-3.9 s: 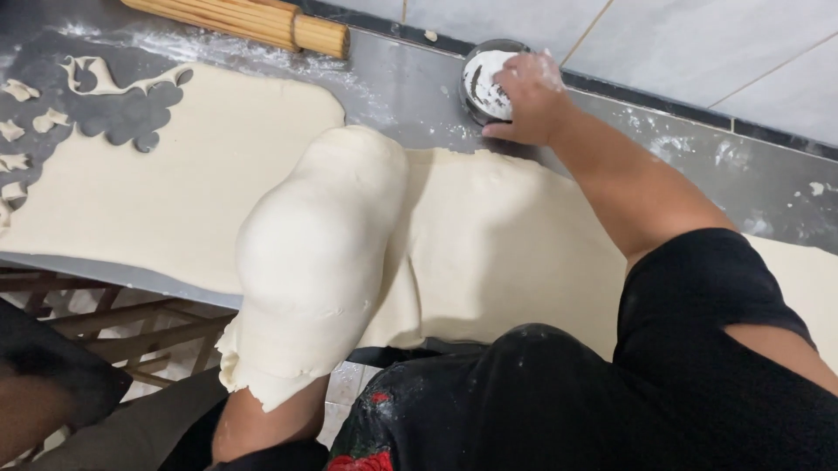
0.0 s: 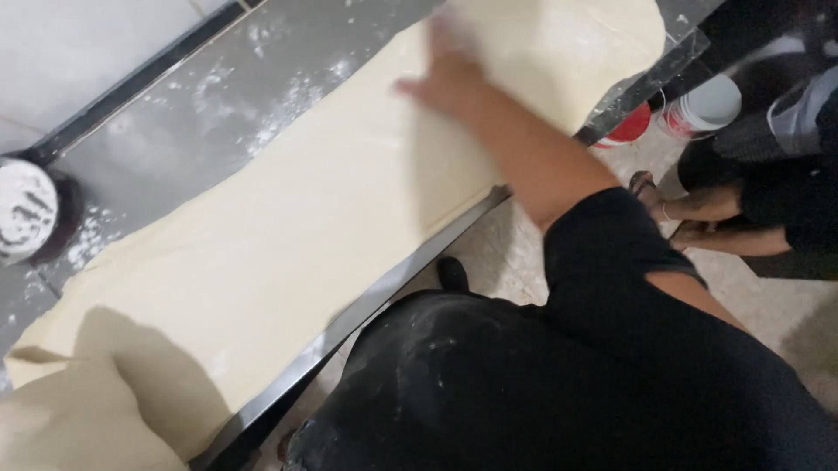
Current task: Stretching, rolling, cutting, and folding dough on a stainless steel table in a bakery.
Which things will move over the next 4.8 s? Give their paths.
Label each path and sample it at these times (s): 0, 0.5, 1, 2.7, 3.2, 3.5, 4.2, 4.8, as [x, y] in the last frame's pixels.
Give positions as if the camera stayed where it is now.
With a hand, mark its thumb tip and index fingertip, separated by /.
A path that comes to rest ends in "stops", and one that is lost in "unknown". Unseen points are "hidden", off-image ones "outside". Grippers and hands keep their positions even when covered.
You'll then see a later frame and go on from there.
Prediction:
long dough sheet: hidden [360, 161] [390, 165] [448, 154] [469, 134] [473, 148] [437, 105] [394, 193]
right hand: [398, 87]/[448, 31] [534, 1]/outside [523, 25]/outside [663, 16]/outside [629, 37]/[617, 20] [613, 29]/[607, 22] [637, 15]/outside [411, 159]/[375, 142]

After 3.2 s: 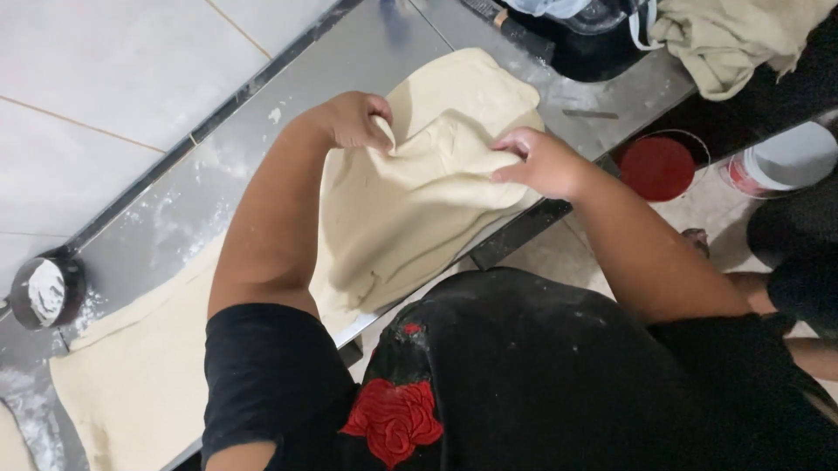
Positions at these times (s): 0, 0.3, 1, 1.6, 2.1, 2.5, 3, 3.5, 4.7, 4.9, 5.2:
long dough sheet: [327, 262] [345, 266] [282, 247] [260, 307] [250, 333] [236, 332] [240, 332] [236, 339] [215, 335] [221, 325] [235, 320]
left hand: [391, 157]/[389, 135] [437, 143]/[428, 131] [469, 122]/[466, 96] [214, 415]/[178, 437] [168, 448]/[173, 442] [143, 456]/[147, 447] [146, 467]/[150, 459] [134, 458]/[130, 433] [189, 439]/[178, 447] [187, 423]/[186, 435] [198, 417]/[190, 413]
right hand: [487, 178]/[496, 149] [483, 162]/[492, 147] [506, 151]/[507, 113] [266, 286]/[244, 267] [158, 350]/[159, 314] [154, 324]/[156, 295] [150, 315]/[159, 290] [99, 338]/[99, 301] [173, 307]/[175, 277] [187, 292]/[197, 276] [206, 280]/[224, 255]

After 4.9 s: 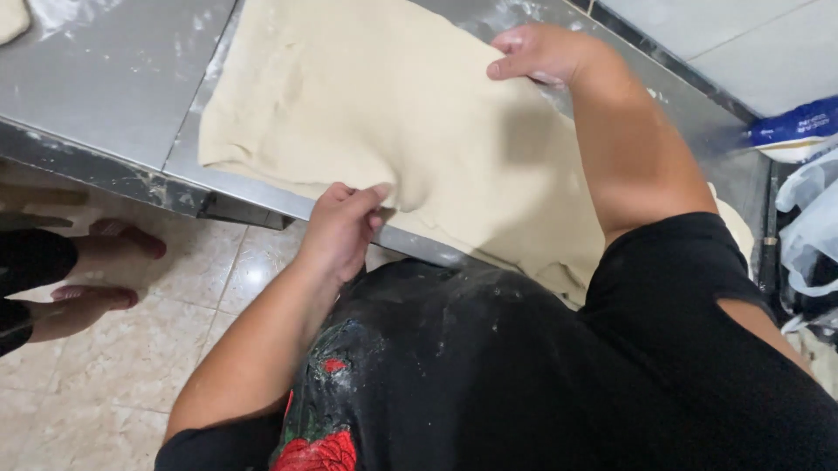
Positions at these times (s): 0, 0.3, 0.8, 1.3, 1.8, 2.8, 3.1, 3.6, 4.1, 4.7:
long dough sheet: [478, 150] [491, 163] [507, 160] [526, 167] [526, 175] [497, 174] [499, 175] [518, 176] [529, 178] [532, 179]
left hand: [388, 192]/[371, 200] [423, 208]/[408, 191] [458, 235]/[426, 226] [575, 253]/[591, 242] [570, 276]/[576, 265] [647, 286]/[643, 282] [641, 299]/[630, 299] [651, 315]/[682, 278] [685, 307]/[700, 294] [698, 320]/[714, 309]
right hand: [487, 87]/[491, 83] [497, 98]/[520, 100] [552, 113]/[561, 85] [585, 125]/[605, 114] [603, 133]/[622, 122] [633, 191]/[640, 178] [635, 149]/[649, 150] [677, 173]/[684, 159] [686, 207]/[703, 201] [731, 224]/[733, 226]

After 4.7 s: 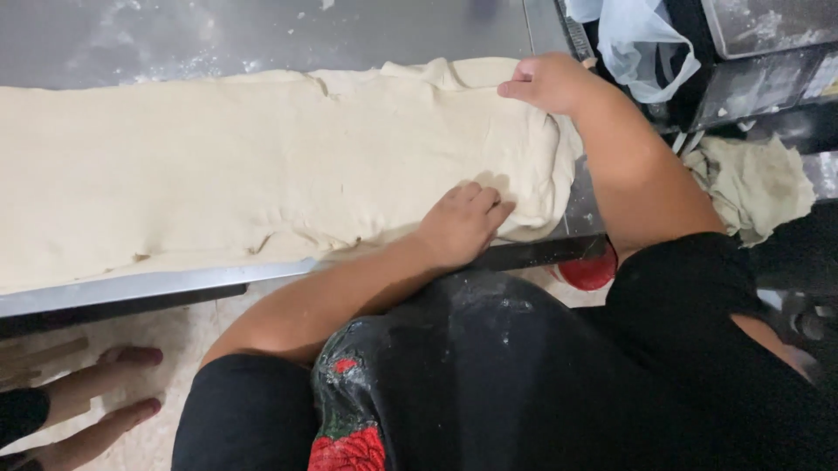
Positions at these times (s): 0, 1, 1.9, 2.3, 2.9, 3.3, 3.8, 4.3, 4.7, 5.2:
long dough sheet: [229, 170] [244, 166] [194, 165] [237, 179] [223, 171] [226, 177] [235, 171] [225, 177] [218, 170] [240, 172]
left hand: [496, 219]/[509, 197] [343, 246]/[330, 213] [223, 214]/[218, 211] [289, 236]/[285, 231] [326, 227]/[309, 220] [327, 227]/[345, 207] [355, 245]/[352, 229] [419, 239]/[431, 178] [432, 219]/[432, 183] [486, 234]/[511, 188]
right hand: [499, 91]/[518, 89] [422, 105]/[420, 70] [229, 115]/[262, 92] [326, 82]/[339, 70] [336, 73]/[331, 66] [330, 88]/[350, 69] [341, 86]/[363, 76] [344, 93]/[371, 84] [377, 75]/[397, 67] [425, 95]/[438, 72]

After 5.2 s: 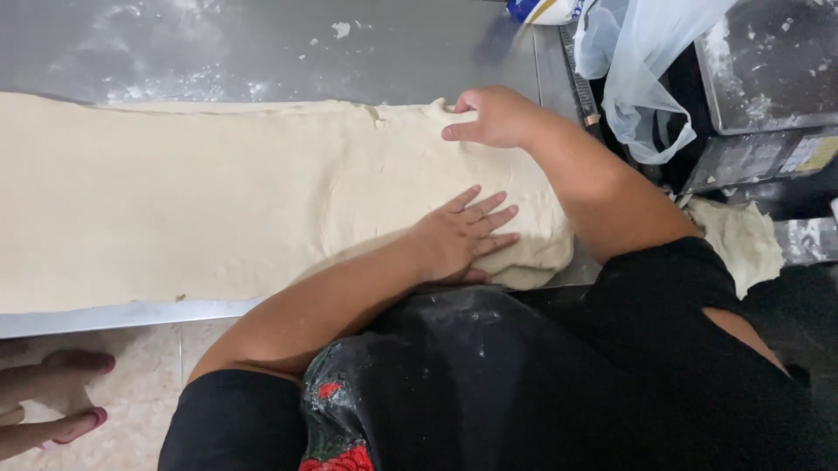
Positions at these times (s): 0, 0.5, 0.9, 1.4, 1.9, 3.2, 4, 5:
long dough sheet: [242, 196] [246, 198] [250, 194] [257, 201] [281, 197] [244, 210] [286, 199] [279, 201]
left hand: [490, 278]/[517, 234] [485, 284]/[514, 246] [537, 280]/[560, 226] [522, 303]/[563, 257] [539, 242]/[531, 238] [510, 305]/[547, 274] [390, 211]/[397, 171] [407, 113]/[399, 96]
right hand: [441, 135]/[454, 111] [452, 97]/[458, 69] [486, 143]/[510, 134] [480, 97]/[503, 97] [524, 143]/[535, 127] [505, 169]/[524, 115] [439, 277]/[454, 199] [311, 285]/[293, 271]

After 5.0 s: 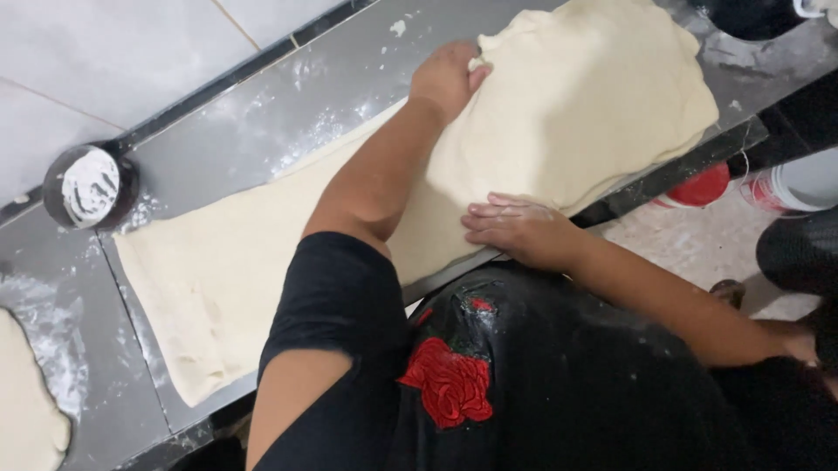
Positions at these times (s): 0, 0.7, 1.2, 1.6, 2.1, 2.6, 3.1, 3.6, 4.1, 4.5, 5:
wooden rolling pin: hidden outside outside outside outside outside outside outside [109, 339] [160, 337] [226, 311]
left hand: [490, 73]/[475, 65] [392, 204]/[358, 155] [280, 259]/[233, 224] [236, 306]/[178, 291] [198, 276]/[144, 261] [129, 298]/[117, 267] outside outside [105, 370]/[109, 366] [146, 374]/[158, 347] [229, 331]/[248, 251]
right hand: [490, 246]/[469, 242] [449, 220]/[455, 144] [414, 204]/[417, 137] [412, 263]/[403, 194] [408, 258]/[400, 187] [278, 376]/[251, 311] [280, 371]/[273, 343] [236, 405]/[233, 398] [136, 467]/[172, 400] [170, 441]/[216, 424] [351, 401]/[358, 399]

